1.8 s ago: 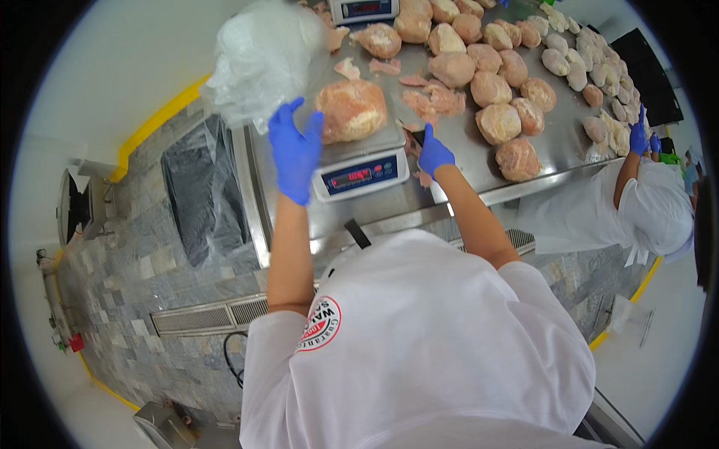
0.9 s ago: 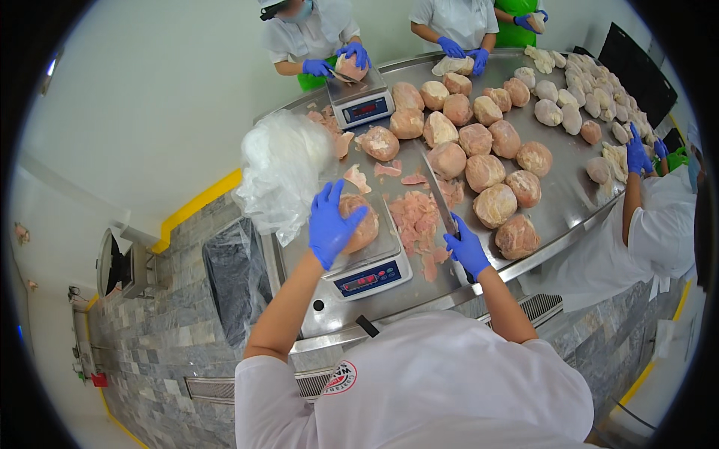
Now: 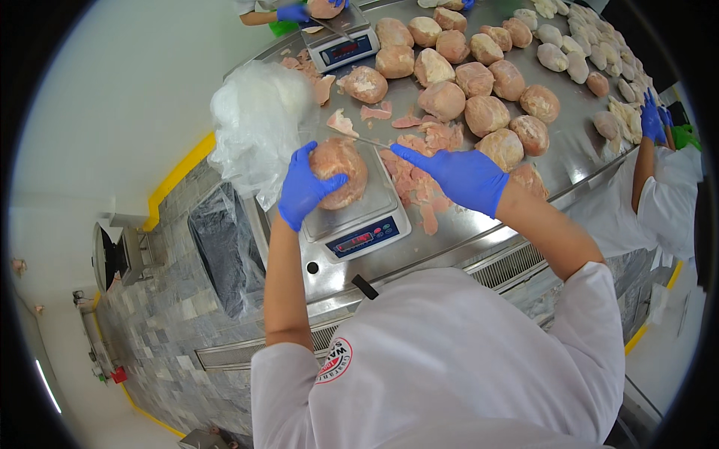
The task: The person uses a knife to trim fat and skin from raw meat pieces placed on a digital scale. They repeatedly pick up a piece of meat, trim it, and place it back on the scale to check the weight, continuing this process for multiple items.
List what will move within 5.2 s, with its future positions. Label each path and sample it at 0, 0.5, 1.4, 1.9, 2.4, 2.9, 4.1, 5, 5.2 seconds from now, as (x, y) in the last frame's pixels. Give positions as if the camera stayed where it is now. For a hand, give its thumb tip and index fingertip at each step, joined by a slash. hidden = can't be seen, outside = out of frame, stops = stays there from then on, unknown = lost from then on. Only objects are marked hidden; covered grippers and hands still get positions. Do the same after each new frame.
large round piece of raw meat: (337, 174) (350, 191) (353, 190) (353, 191) (356, 190) (348, 189) (343, 191) (354, 189) (347, 189)
large knife with black handle: (384, 147) (355, 158) (349, 149) (400, 160) (375, 170) (376, 170) (393, 166) (375, 176) (366, 171)
left hand: (343, 179)/(312, 144) (357, 200)/(324, 162) (363, 199)/(330, 161) (363, 210)/(341, 158) (367, 203)/(342, 157) (360, 205)/(325, 156) (336, 175)/(305, 159) (338, 162)/(324, 155) (337, 164)/(324, 157)
right hand: (434, 184)/(399, 149) (405, 200)/(358, 159) (383, 183)/(358, 154) (425, 180)/(396, 145) (393, 186)/(365, 152) (417, 207)/(385, 165) (424, 205)/(403, 159) (415, 223)/(385, 180) (398, 208)/(370, 169)

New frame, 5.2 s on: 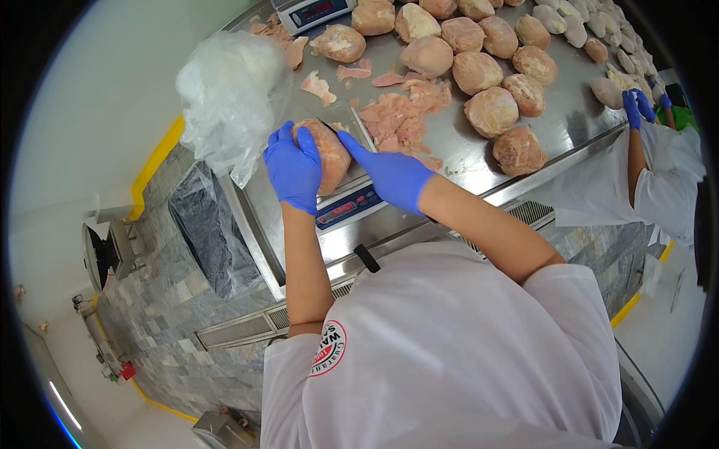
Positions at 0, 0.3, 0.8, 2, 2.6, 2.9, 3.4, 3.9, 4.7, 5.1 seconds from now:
large knife with black handle: (340, 135) (358, 128) (340, 134) (361, 137) (372, 149) (364, 138) (332, 120) (323, 113) (376, 108) (399, 125)
left hand: (307, 130)/(293, 124) (309, 131)/(294, 117) (335, 144)/(285, 129) (337, 138)/(292, 117) (340, 153)/(297, 123) (352, 160)/(311, 126) (348, 160)/(304, 129) (348, 160)/(304, 127) (326, 158)/(285, 117) (327, 193)/(324, 126)
right hand: (379, 173)/(345, 132) (389, 154)/(360, 115) (400, 167)/(358, 135) (389, 169)/(360, 126) (437, 192)/(391, 153) (416, 178)/(378, 138) (386, 163)/(344, 124) (377, 150)/(336, 114) (417, 146)/(383, 107) (409, 155)/(404, 108)

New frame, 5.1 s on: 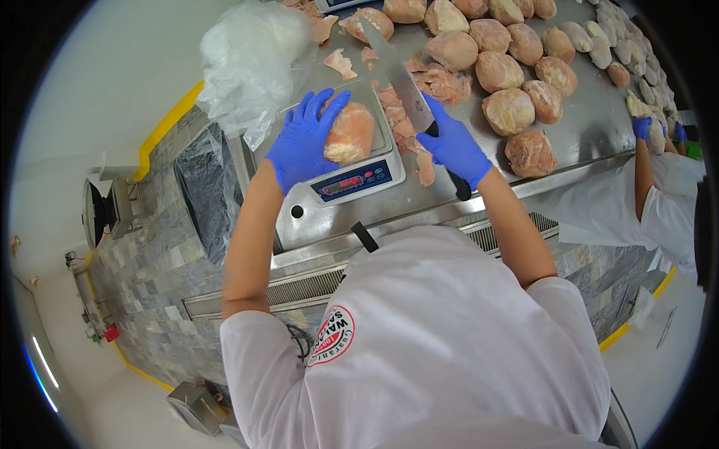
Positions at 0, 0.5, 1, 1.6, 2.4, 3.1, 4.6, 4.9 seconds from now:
large round piece of raw meat: (344, 132) (346, 118) (323, 127) (331, 140) (339, 129) (337, 117) (334, 128) (328, 119)
large knife with black handle: (416, 107) (377, 82) (350, 64) (395, 87) (376, 126) (370, 104) (373, 128) (388, 108)
left hand: (336, 164)/(342, 97) (344, 149)/(337, 82) (303, 110)/(309, 97) (346, 138)/(345, 104) (359, 139)/(328, 102) (355, 131)/(323, 94) (343, 144)/(317, 100) (343, 142)/(303, 90)
right hand: (422, 137)/(422, 92) (376, 110)/(382, 80) (350, 88)/(351, 54) (407, 125)/(407, 84) (433, 171)/(396, 134) (424, 153)/(387, 104) (405, 159)/(372, 114) (423, 156)/(400, 106)

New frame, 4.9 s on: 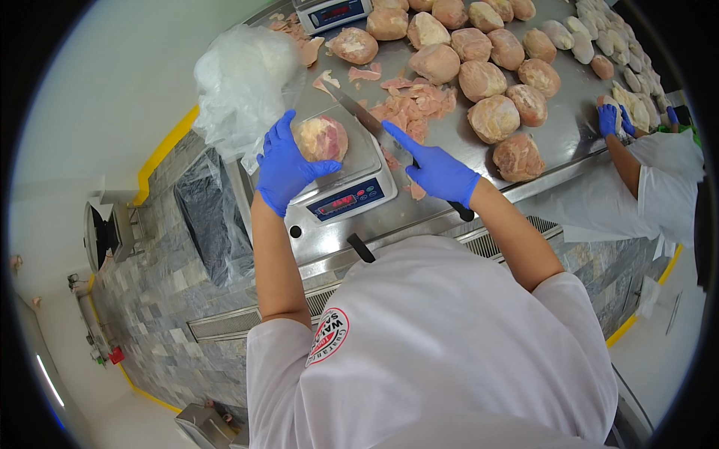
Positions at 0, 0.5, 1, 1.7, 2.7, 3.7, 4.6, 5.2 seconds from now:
large knife with black handle: (376, 127) (337, 115) (380, 120) (319, 110) (348, 134) (395, 133) (388, 127) (375, 139)
left hand: (335, 162)/(295, 114) (341, 161)/(314, 116) (340, 151)/(296, 114) (332, 150)/(297, 122) (321, 155)/(288, 114) (288, 207)/(271, 184) (235, 198)/(220, 180) (321, 148)/(285, 113)
right hand: (413, 171)/(387, 125) (368, 151)/(341, 108) (398, 148)/(374, 103) (339, 141)/(323, 119) (363, 172)/(344, 121) (400, 164)/(400, 110) (394, 158)/(388, 104) (385, 161)/(367, 108)

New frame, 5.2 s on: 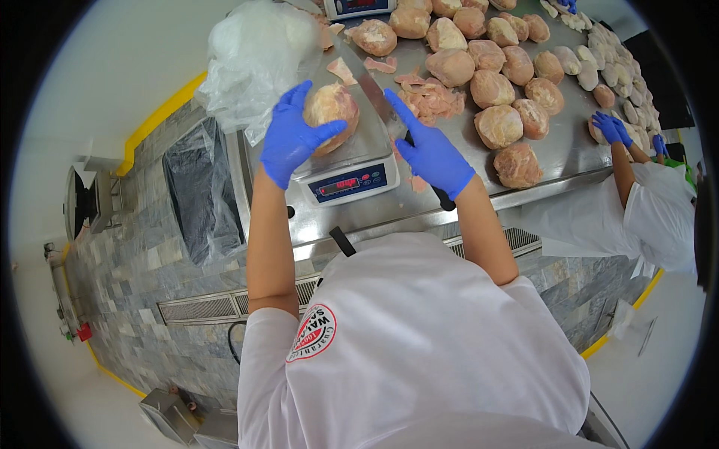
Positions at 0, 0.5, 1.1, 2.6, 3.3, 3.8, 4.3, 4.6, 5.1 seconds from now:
large round piece of raw meat: (330, 118) (337, 114) (342, 107) (344, 117) (339, 112) (342, 123) (341, 125) (344, 130) (343, 141)
large knife with black handle: (394, 123) (361, 112) (357, 123) (354, 129) (333, 97) (349, 117) (339, 110) (339, 106) (353, 120)
thin pink meat trimming: hidden hidden hidden hidden (356, 94) (363, 109) (365, 107) (365, 106) (368, 117)
left hand: (339, 124)/(307, 85) (356, 130)/(318, 92) (357, 138)/(326, 93) (346, 145)/(334, 92) (341, 141)/(333, 89) (335, 154)/(332, 95) (334, 153)/(335, 97) (336, 156)/(337, 99) (333, 170)/(337, 107)
right hand: (401, 147)/(392, 93) (373, 137)/(361, 95) (381, 150)/(396, 105) (375, 144)/(386, 102) (355, 123)/(363, 85) (371, 129)/(364, 93) (359, 122)/(357, 93) (356, 123)/(358, 95) (370, 133)/(356, 106)

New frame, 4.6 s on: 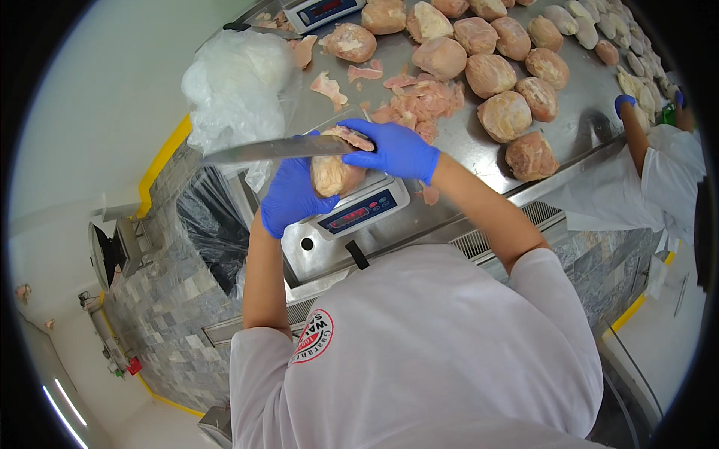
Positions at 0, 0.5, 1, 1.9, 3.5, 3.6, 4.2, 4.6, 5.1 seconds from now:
large knife with black handle: (324, 145) (343, 158) (328, 147) (325, 158) (331, 134) (330, 131) (351, 138) (377, 139) (348, 128)
thin pink meat trimming: (352, 138) (357, 150) (359, 155) (355, 156) hidden hidden hidden hidden hidden
left hand: (335, 197)/(321, 136) (335, 213)/(323, 146) (331, 202)/(314, 142) (319, 200)/(325, 144) (359, 179)/(310, 141) (359, 179)/(310, 141) (355, 169)/(311, 140) (353, 167)/(302, 138) (355, 173)/(311, 134)
right hand: (346, 161)/(341, 126) (363, 171)/(343, 138) (349, 174)/(350, 138) (348, 176)/(344, 141) (385, 178)/(345, 139) (381, 172)/(343, 135) (392, 187)/(359, 138) (393, 169)/(376, 122) (371, 163)/(351, 119)

